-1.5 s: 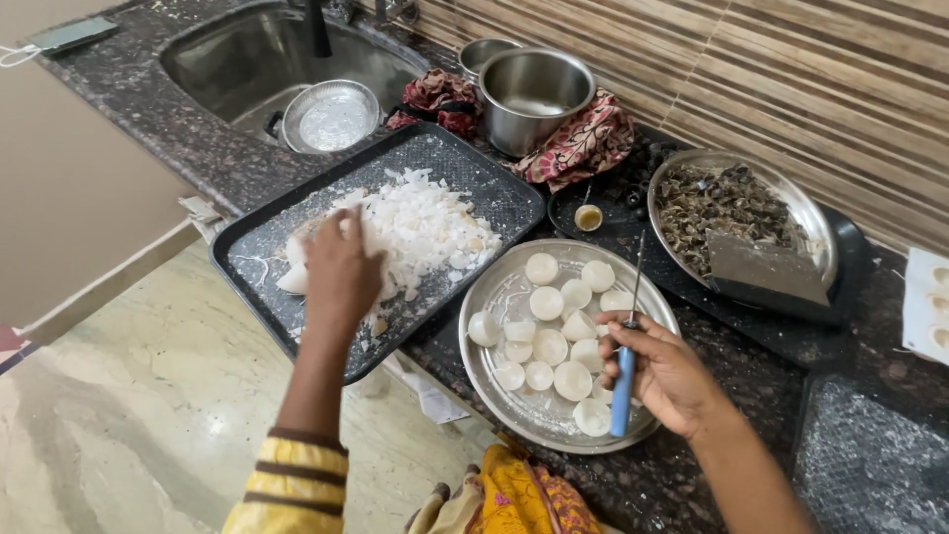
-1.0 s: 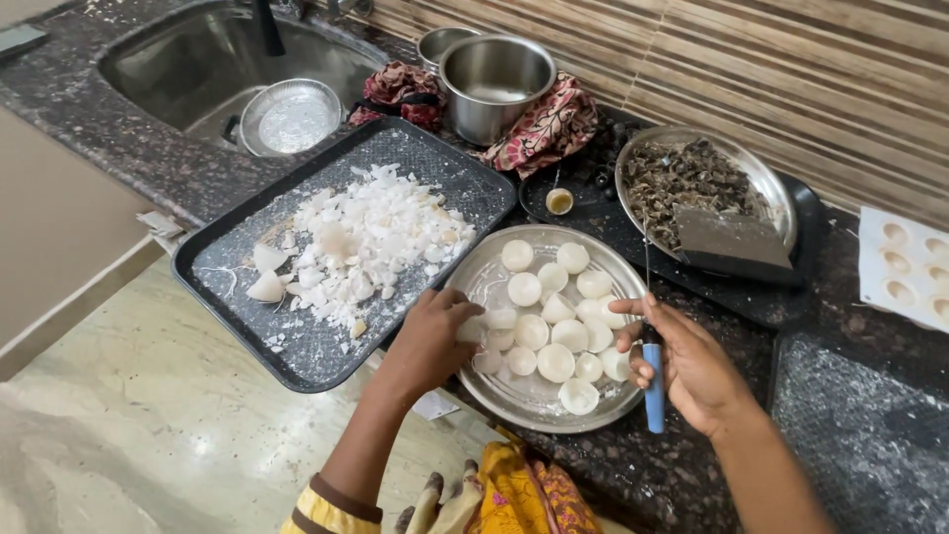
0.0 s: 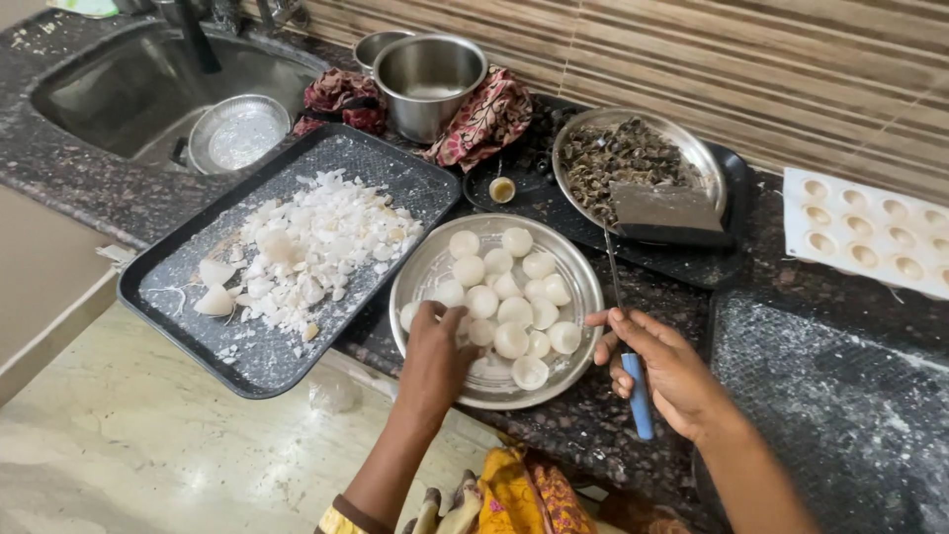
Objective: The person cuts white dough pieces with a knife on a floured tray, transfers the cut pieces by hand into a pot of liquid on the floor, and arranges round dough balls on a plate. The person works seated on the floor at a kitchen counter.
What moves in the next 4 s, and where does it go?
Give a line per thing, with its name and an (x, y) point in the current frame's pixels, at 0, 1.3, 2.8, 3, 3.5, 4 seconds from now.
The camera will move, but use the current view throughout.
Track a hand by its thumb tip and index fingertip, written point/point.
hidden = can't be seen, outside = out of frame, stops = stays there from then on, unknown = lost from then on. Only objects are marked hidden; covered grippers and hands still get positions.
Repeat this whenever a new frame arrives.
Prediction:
blue-handled knife: (626, 341) (880, 386) (523, 320) (519, 332) (576, 298) (791, 371)
white dome-shaped piece: hidden hidden hidden (542, 291) (569, 308) (778, 381)
left hand: (479, 353)/(464, 306) (649, 319)/(664, 302) (464, 277)/(466, 265) (414, 267)/(416, 256) (450, 303)/(450, 285) (738, 407)/(743, 360)
right hand: (618, 315)/(588, 323) (875, 351)/(825, 346) (512, 350)/(525, 331) (512, 353)/(526, 333) (564, 320)/(557, 300) (769, 386)/(780, 376)

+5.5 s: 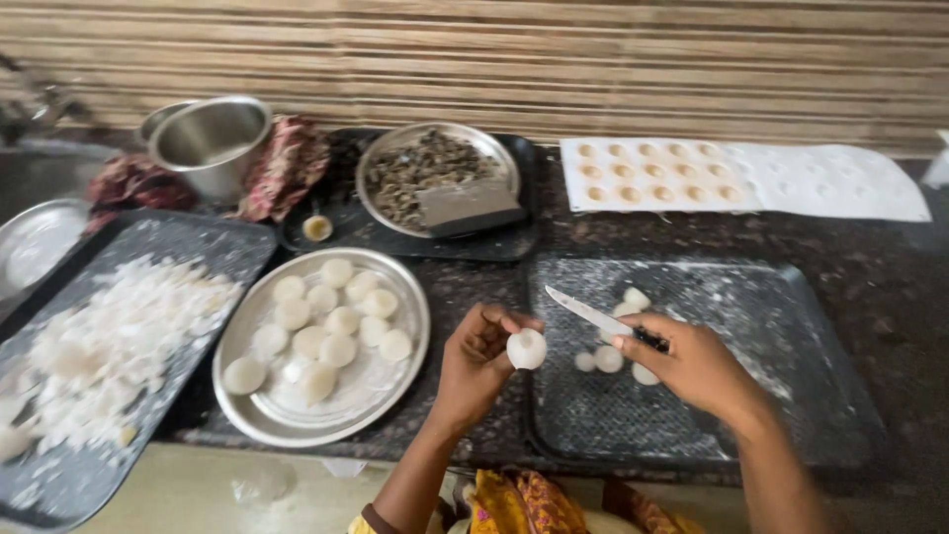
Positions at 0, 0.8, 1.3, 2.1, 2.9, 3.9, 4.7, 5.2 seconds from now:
blue-handled knife: (630, 332) (710, 326) (628, 356) (645, 325) stops
round white cup-shaped piece: (525, 349) (590, 353) (590, 353) (590, 353) (590, 353) hidden hidden hidden
left hand: (531, 348)/(519, 331) (525, 341)/(519, 326) (535, 364)/(519, 348) (570, 336)/(575, 295) outside outside outside outside
right hand: (617, 344)/(620, 331) (714, 342)/(716, 317) (632, 377)/(631, 345) (671, 324)/(678, 293) outside/(906, 517) outside outside outside

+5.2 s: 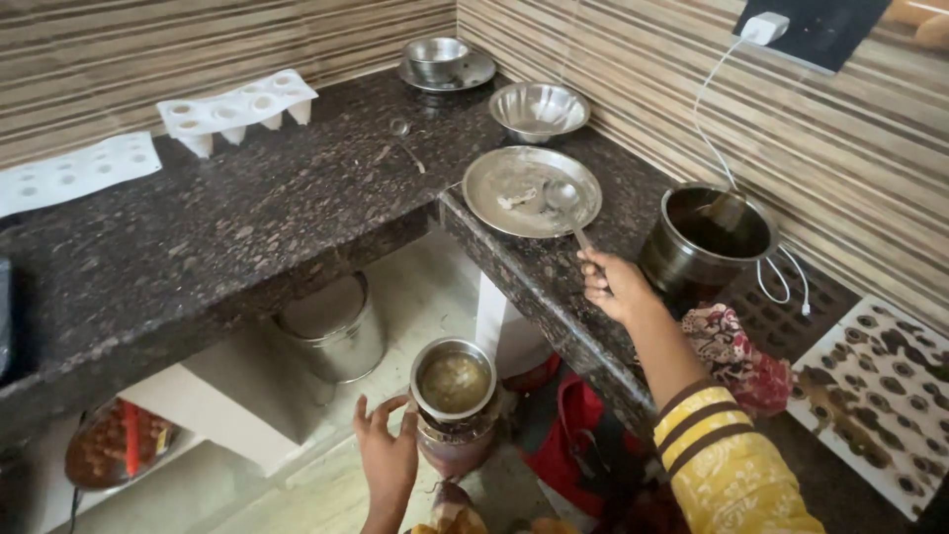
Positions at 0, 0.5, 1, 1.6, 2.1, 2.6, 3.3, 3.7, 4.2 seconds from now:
long steel spoon: (575, 227) (531, 260) (471, 390) (467, 389) (478, 388) (464, 408) (470, 384) (470, 409) (453, 387)
left hand: (411, 408)/(403, 400) (387, 422)/(376, 405) (356, 460)/(335, 445) (355, 479)/(336, 472) (368, 484)/(343, 476) (365, 491)/(342, 483) (354, 512)/(344, 503) (361, 496)/(350, 486) (349, 505)/(339, 496)
right hand: (588, 249)/(580, 256) (563, 286)/(545, 290) (506, 406)/(511, 403) (501, 392)/(499, 393) (502, 396)/(509, 402) (488, 409)/(487, 417) (500, 391)/(496, 394) (501, 407)/(499, 415) (477, 390)/(477, 392)

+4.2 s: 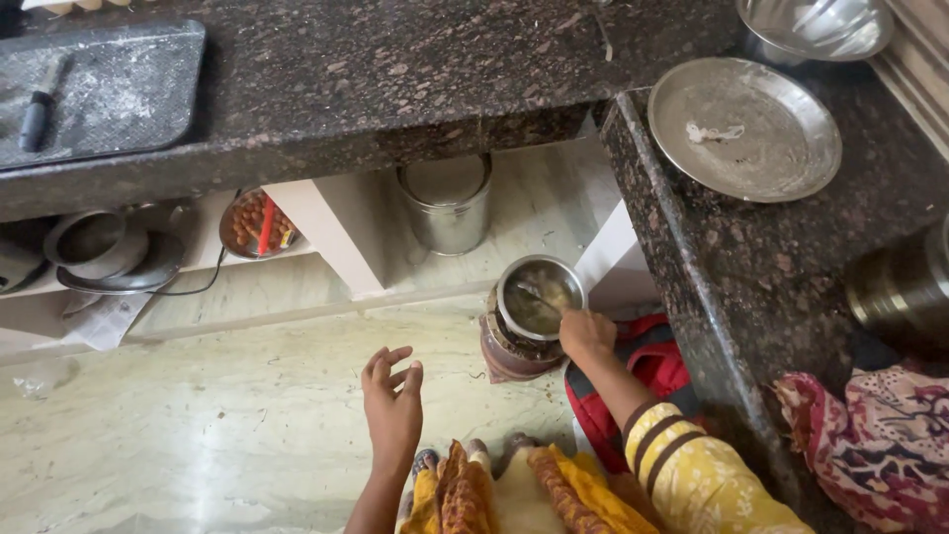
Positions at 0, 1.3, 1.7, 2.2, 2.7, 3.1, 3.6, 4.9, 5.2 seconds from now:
long steel spoon: (547, 301) (550, 293) (573, 304) (542, 317) (564, 290) (553, 324) (544, 295) (538, 299) (564, 293)
left hand: (416, 364)/(410, 351) (411, 370)/(404, 357) (421, 365)/(415, 352) (421, 360)/(414, 346) (421, 358)/(412, 346) (423, 359)/(415, 345) (421, 370)/(412, 357) (415, 371)/(405, 355) (402, 377)/(393, 361)
right hand: (569, 315)/(567, 315) (575, 303)/(572, 307) (599, 315)/(594, 317) (563, 329)/(562, 330) (589, 300)/(585, 302) (581, 330)/(577, 332) (568, 305)/(567, 306) (566, 312)/(563, 309) (585, 307)/(584, 304)

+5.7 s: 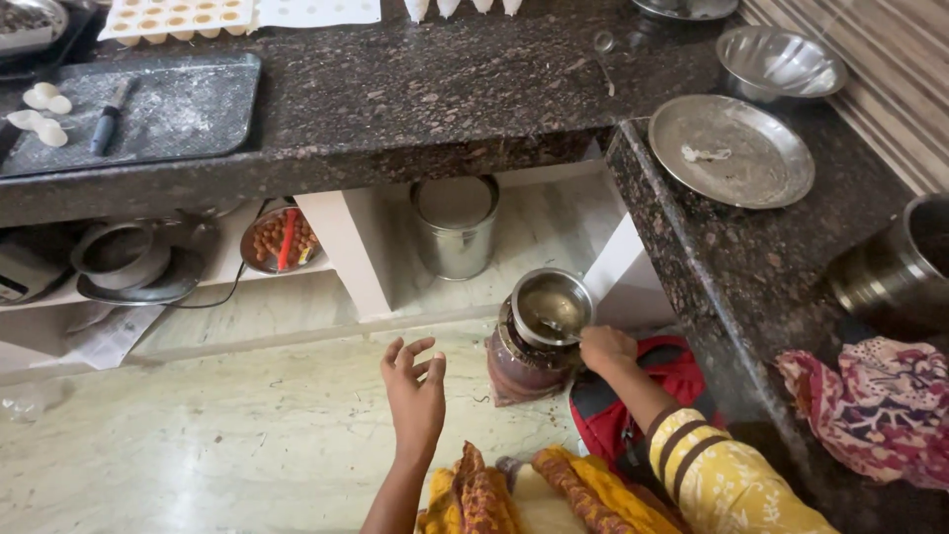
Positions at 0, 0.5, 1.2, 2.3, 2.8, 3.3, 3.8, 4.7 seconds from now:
long steel spoon: (565, 332) (554, 315) (576, 312) (575, 303) (554, 329) (574, 297) (559, 326) (578, 308)
left hand: (438, 355)/(431, 343) (447, 352)/(438, 339) (483, 344)/(470, 334) (476, 361)/(466, 350) (483, 356)/(471, 346) (472, 370)/(461, 359) (478, 364)/(468, 353) (476, 357)/(467, 347)
right hand: (589, 343)/(587, 342) (576, 322)/(575, 323) (600, 317)/(593, 317) (598, 309)/(593, 308) (573, 333)/(575, 335) (591, 303)/(590, 302) (578, 327)/(585, 330) (595, 309)/(598, 309)

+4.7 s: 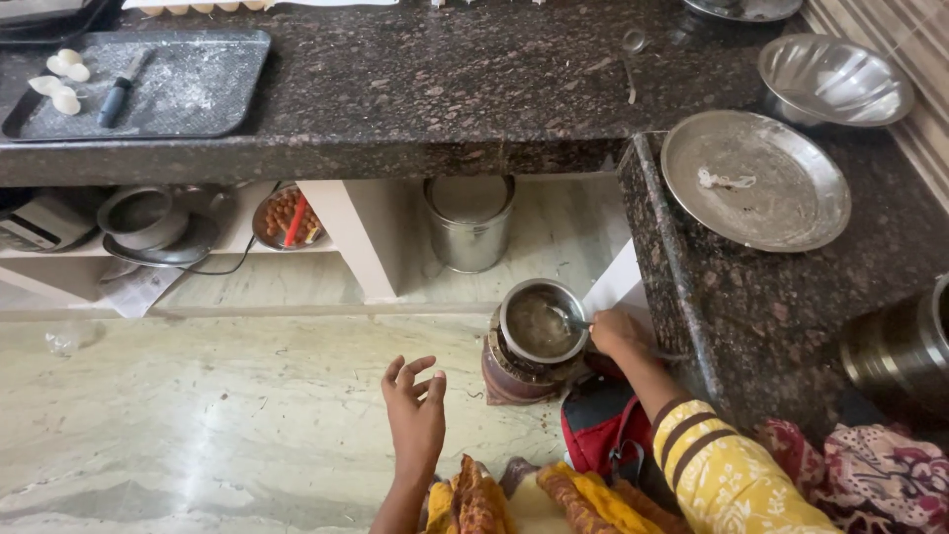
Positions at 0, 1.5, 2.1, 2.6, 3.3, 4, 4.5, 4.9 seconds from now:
long steel spoon: (574, 322) (556, 340) (565, 325) (549, 339) (566, 308) (555, 334) (561, 310) (575, 330)
left hand: (439, 375)/(433, 361) (446, 371)/(439, 356) (447, 370)/(440, 357) (448, 368)/(441, 354) (434, 365)/(428, 353) (438, 367)/(430, 354) (432, 373)/(417, 358) (436, 360)/(422, 341)
right hand: (591, 326)/(595, 325) (584, 342)/(582, 345) (588, 330)/(588, 329) (567, 341)/(569, 342) (583, 310)/(583, 310) (573, 335)/(579, 340) (578, 314)/(580, 313) (594, 326)/(595, 327)

